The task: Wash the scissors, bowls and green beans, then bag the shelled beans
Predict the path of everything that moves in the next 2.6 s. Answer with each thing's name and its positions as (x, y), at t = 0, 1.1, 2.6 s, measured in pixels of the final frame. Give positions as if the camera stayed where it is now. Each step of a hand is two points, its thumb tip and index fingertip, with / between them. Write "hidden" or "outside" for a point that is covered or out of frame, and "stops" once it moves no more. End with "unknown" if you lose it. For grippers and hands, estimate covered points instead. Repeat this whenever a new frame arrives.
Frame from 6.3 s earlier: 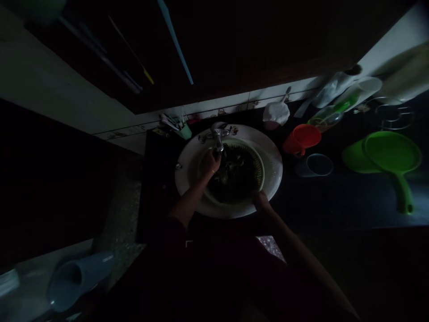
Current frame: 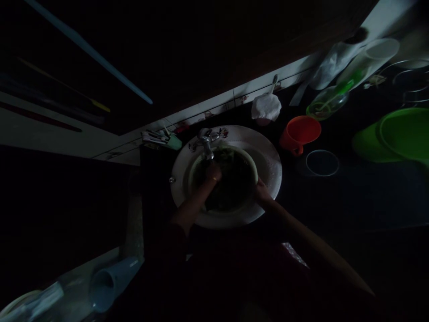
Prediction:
bunch of green vegetables: (227, 181) hidden (217, 178)

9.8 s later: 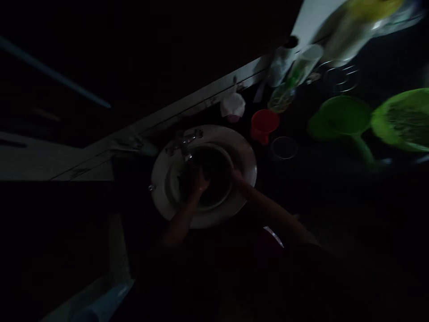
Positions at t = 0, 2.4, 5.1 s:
left hand: (209, 179)/(202, 167) (210, 175)/(210, 167) (217, 178)/(212, 167)
right hand: (226, 168)/(223, 164) (226, 171)/(224, 167) (227, 184)/(225, 186)

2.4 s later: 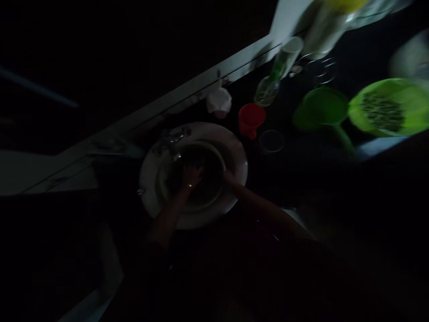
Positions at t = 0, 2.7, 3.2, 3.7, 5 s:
left hand: (201, 174)/(201, 166) (208, 177)/(202, 165) (182, 163)/(180, 161) (201, 179)/(200, 166) (195, 167)/(195, 156)
right hand: (217, 169)/(215, 165) (218, 182)/(217, 184) (217, 180)/(215, 180) (219, 180)/(218, 179) (219, 178)/(218, 177)

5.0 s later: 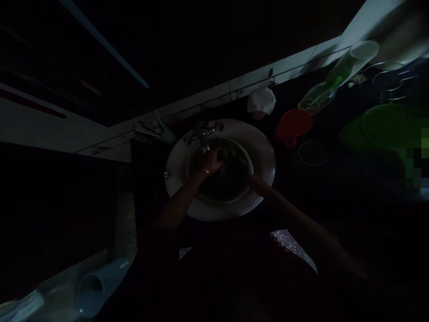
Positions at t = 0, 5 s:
pale round colander: (220, 171) (214, 180)
right hand: (244, 179)/(242, 177) (234, 189)/(236, 188)

